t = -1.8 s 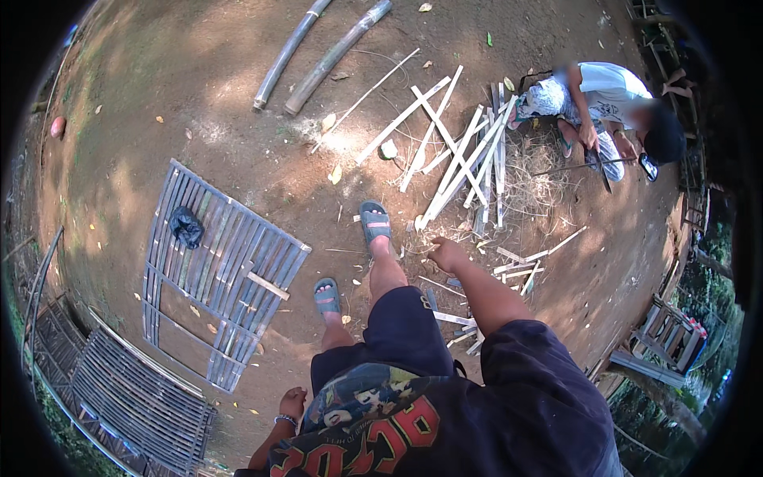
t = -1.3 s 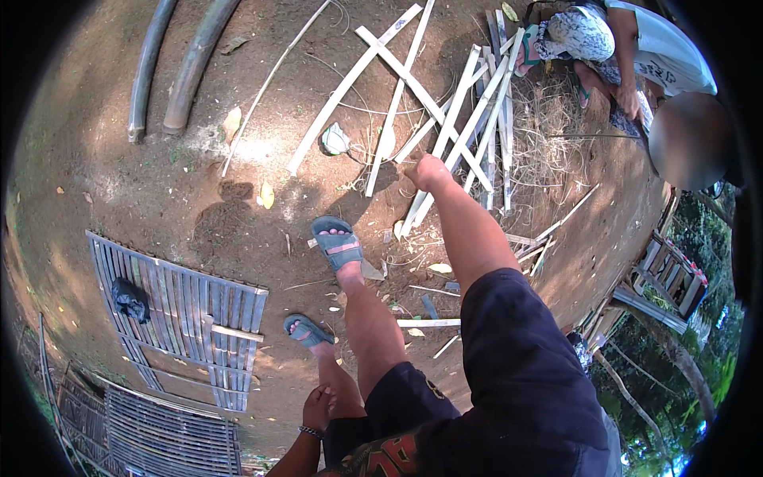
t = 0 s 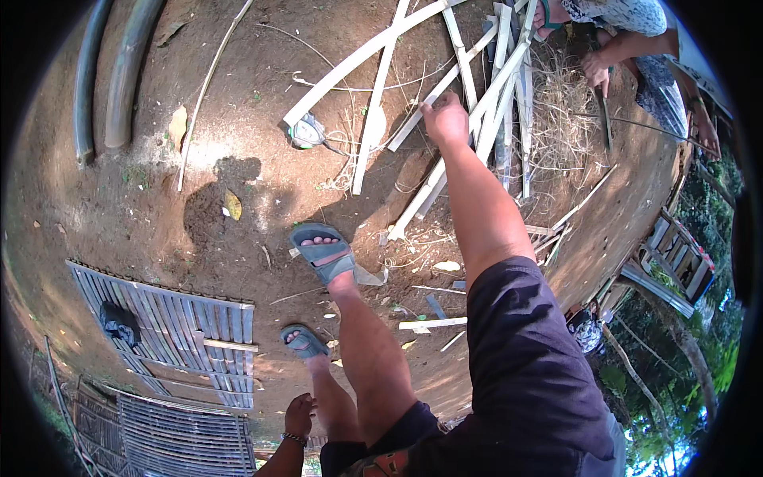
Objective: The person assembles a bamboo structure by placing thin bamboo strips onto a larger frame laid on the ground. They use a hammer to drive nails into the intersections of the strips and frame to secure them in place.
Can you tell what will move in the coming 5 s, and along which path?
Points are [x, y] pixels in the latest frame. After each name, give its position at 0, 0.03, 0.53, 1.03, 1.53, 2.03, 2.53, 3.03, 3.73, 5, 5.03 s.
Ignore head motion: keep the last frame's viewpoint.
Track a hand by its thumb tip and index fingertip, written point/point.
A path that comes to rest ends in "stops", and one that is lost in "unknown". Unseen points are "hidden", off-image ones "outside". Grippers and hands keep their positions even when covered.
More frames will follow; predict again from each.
wide bamboo strip with mottled green back: [367, 50] [367, 50] [367, 50] [367, 50] [367, 50] [443, 15] [498, 15] outside outside outside outside
thin bamboo strip with dark grey back: [444, 83] [442, 85] [447, 86] [435, 94] [432, 85] [432, 90] [447, 103] [330, 330] outside outside outside
thin pale bamboo strip: [379, 86] [379, 86] [379, 86] [379, 86] [382, 77] [396, 66] [463, 78] [348, 467] outside outside outside
left hand: [308, 398]/[309, 395] [308, 397]/[309, 395] [303, 395]/[305, 394] [300, 391]/[302, 390] [281, 319]/[281, 317] [316, 88]/[315, 60] [331, 142]/[334, 123] [277, 386]/[280, 372] outside outside outside
right hand: [425, 106]/[444, 99] [419, 110]/[442, 102] [409, 125]/[422, 121] [399, 135]/[400, 128] [357, 144]/[382, 143] [351, 152]/[376, 149] [360, 176]/[365, 170] [317, 403]/[315, 382] outside outside/[304, 475] outside

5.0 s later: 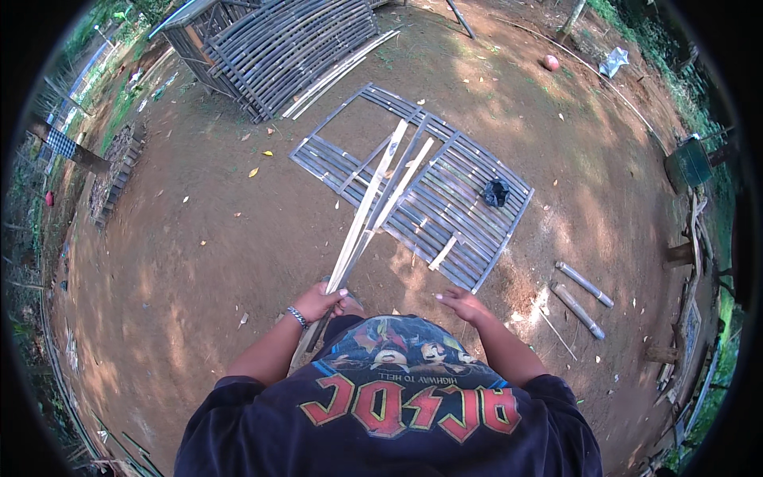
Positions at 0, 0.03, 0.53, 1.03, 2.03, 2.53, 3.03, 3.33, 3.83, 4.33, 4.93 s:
wide bamboo strip with mottled green back: [367, 200] [367, 197] [338, 156] [313, 117] [300, 115] [281, 155] [275, 101] [293, 69] [299, 60] [299, 57] [304, 69]
thin bamboo strip with dark grey back: [379, 209] [378, 207] [346, 145] [322, 107] [300, 106] [281, 153] [275, 111] [296, 67] [304, 58] stops
thin pale bamboo strip: [386, 212] [385, 209] [343, 155] [318, 113] [302, 113] [281, 147] [277, 96] [300, 66] [309, 59] [311, 57] [309, 67]
left hand: [341, 293]/[340, 299] [344, 290]/[343, 295] [293, 271]/[288, 275] [275, 236]/[283, 248] [246, 184]/[243, 196] [229, 191]/[224, 202] [235, 151]/[239, 157] [246, 140]/[254, 145] [250, 129]/[258, 134] [248, 123]/[258, 129] [250, 130]/[254, 126]
right hand: [435, 298]/[445, 287] [418, 286]/[428, 273] [299, 181]/[300, 183] [273, 154]/[276, 154] [336, 55]/[340, 55] [397, 127]/[404, 136] [256, 151]/[273, 154] [254, 95]/[259, 99] [259, 85]/[269, 87] [261, 84]/[271, 82] [264, 76]/[287, 74]

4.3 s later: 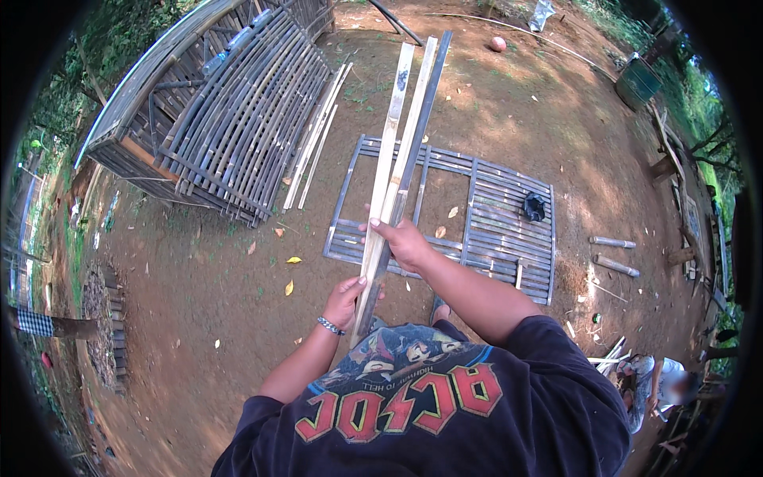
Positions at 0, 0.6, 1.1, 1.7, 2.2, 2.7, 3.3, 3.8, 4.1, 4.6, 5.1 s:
wide bamboo strip with mottled green back: [385, 157] [400, 175] [427, 218] [428, 224] [432, 225] [432, 230] [425, 242] [410, 244] [411, 242] [409, 257] [477, 187]
thin bamboo strip with dark grey back: [411, 161] [404, 163] [430, 187] [431, 189] [424, 204] [430, 206] [421, 209] [402, 212] [402, 206] [334, 213] [277, 206]
thin pale bamboo strip: [402, 155] [402, 169] [432, 201] [431, 206] [428, 212] [432, 215] [426, 221] [409, 224] [410, 223] [343, 212] [284, 201]
left hand: [362, 278]/[376, 279] [359, 283]/[357, 273] [336, 295]/[336, 269] [345, 291]/[347, 284] [343, 293]/[339, 275] [352, 293]/[349, 286] [372, 306]/[371, 306] [365, 311]/[367, 303] [365, 306]/[369, 298] [342, 270]/[347, 264] [308, 238]/[307, 228]
right hand: [370, 222]/[366, 209] [378, 213]/[386, 191] [397, 217]/[387, 208] [397, 230]/[385, 219] [400, 232]/[389, 218] [397, 240]/[386, 229] [386, 262]/[374, 249] [378, 273]/[366, 249] [379, 271]/[366, 247] [402, 254]/[395, 247] [460, 171]/[458, 169]

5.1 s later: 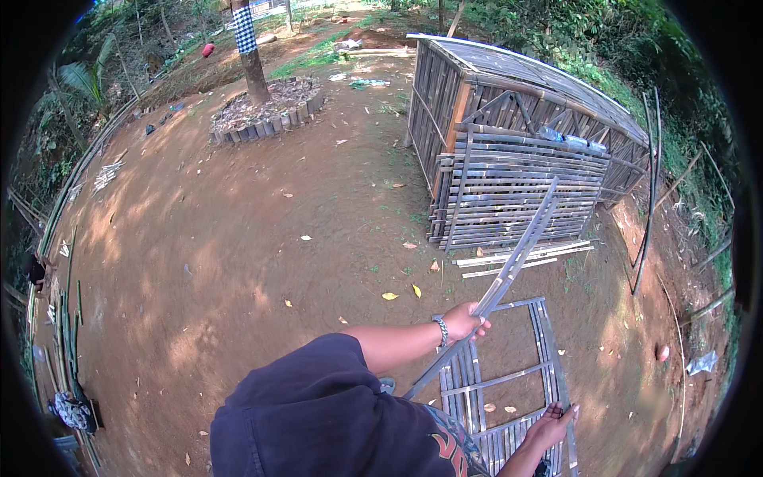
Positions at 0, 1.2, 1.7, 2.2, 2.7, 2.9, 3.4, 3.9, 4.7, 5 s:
wide bamboo strip with mottled green back: [569, 423] [567, 331] [482, 295] [445, 351] [446, 356] [443, 358] [441, 364] [445, 368] stops
thin bamboo strip with dark grey back: [498, 280] [561, 315] [484, 281] [446, 340] [447, 345] [444, 347] [443, 353] [449, 357] [445, 359] [444, 361]
thin pale bamboo strip: [504, 285] [565, 323] [485, 287] [446, 344] [446, 350] [444, 351] [442, 358] [447, 362] stops
left hand: [483, 320]/[488, 314] [551, 356]/[558, 345] [454, 317]/[458, 308] [407, 363]/[414, 355] [409, 368]/[418, 361] [406, 368]/[414, 360] [404, 374]/[411, 366] stops
right hand: [577, 406]/[575, 402] [575, 317]/[593, 298] [476, 423]/[483, 421] [442, 431]/[447, 434] [439, 431]/[444, 434] [438, 431]/[442, 434] [432, 433]/[436, 436] [428, 436]/[430, 439] [424, 438]/[425, 441] [424, 439]/[424, 442]

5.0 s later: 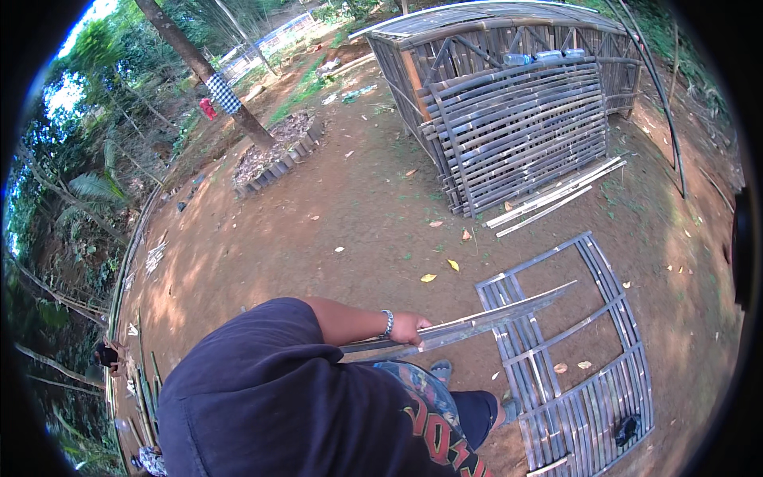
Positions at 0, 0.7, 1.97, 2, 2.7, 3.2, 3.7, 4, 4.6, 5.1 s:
wide bamboo strip with mottled green back: [463, 332] [437, 327] [584, 258] [591, 253] [588, 269] [602, 303] [574, 281] [562, 261] [575, 306] [576, 279]
thin bamboo strip with dark grey back: [463, 321] [439, 315] [573, 245] [576, 243] [572, 268] [590, 304] [563, 285] [554, 262] [563, 293] [563, 293]
thin pale bamboo strip: [463, 326] [438, 321] [574, 248] [578, 246] [574, 271] [592, 305] [564, 285] [555, 262] [566, 300] [566, 300]
left hand: [420, 349]/[430, 339] [402, 342]/[410, 335] [567, 293]/[568, 289] [571, 292]/[573, 288] [584, 256]/[575, 267] [544, 256]/[534, 255] [552, 273]/[542, 273] [557, 254]/[556, 256] [561, 298]/[549, 307] [559, 242]/[556, 236]
right hand: [480, 416]/[483, 420] [468, 430]/[470, 434] [545, 336]/[577, 327] [549, 333]/[580, 326] [593, 332]/[596, 324] [616, 355]/[617, 349] [591, 338]/[595, 325] [574, 309]/[578, 299] [592, 343]/[596, 342] [591, 314]/[594, 313]

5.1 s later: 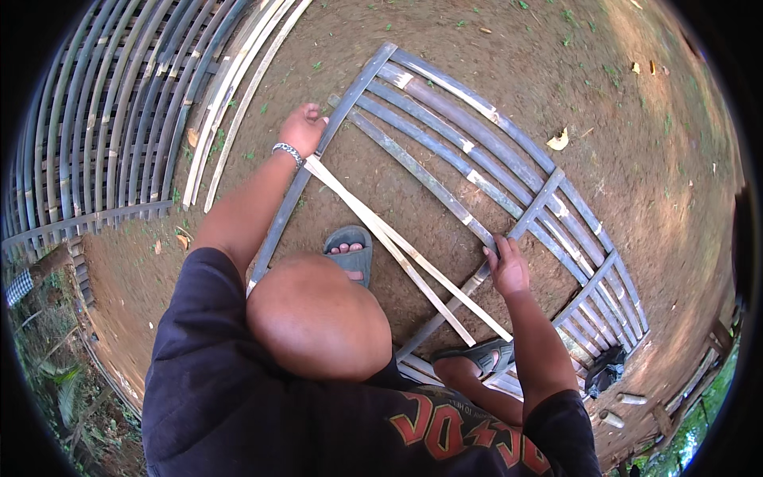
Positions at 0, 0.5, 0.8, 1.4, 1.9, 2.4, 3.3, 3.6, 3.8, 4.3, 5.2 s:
wide bamboo strip with mottled green back: [417, 172] [394, 151] [400, 152] [421, 172] [421, 169] [423, 163] [415, 160] [413, 160] [412, 160] [417, 158] [419, 157]
left hand: [326, 119]/[315, 107] [312, 100]/[295, 82] [303, 95]/[286, 75] [317, 107]/[303, 92] [316, 110]/[301, 98] [320, 104]/[305, 91] stops
right hand: [487, 251]/[495, 237] [457, 209]/[463, 190] [467, 214]/[475, 197] [509, 243]/[527, 238] [500, 238]/[512, 238] [500, 237]/[511, 235] [486, 235]/[493, 219] [495, 233]/[497, 219] [497, 232]/[496, 218] [504, 226]/[500, 215] [441, 291]/[438, 281]

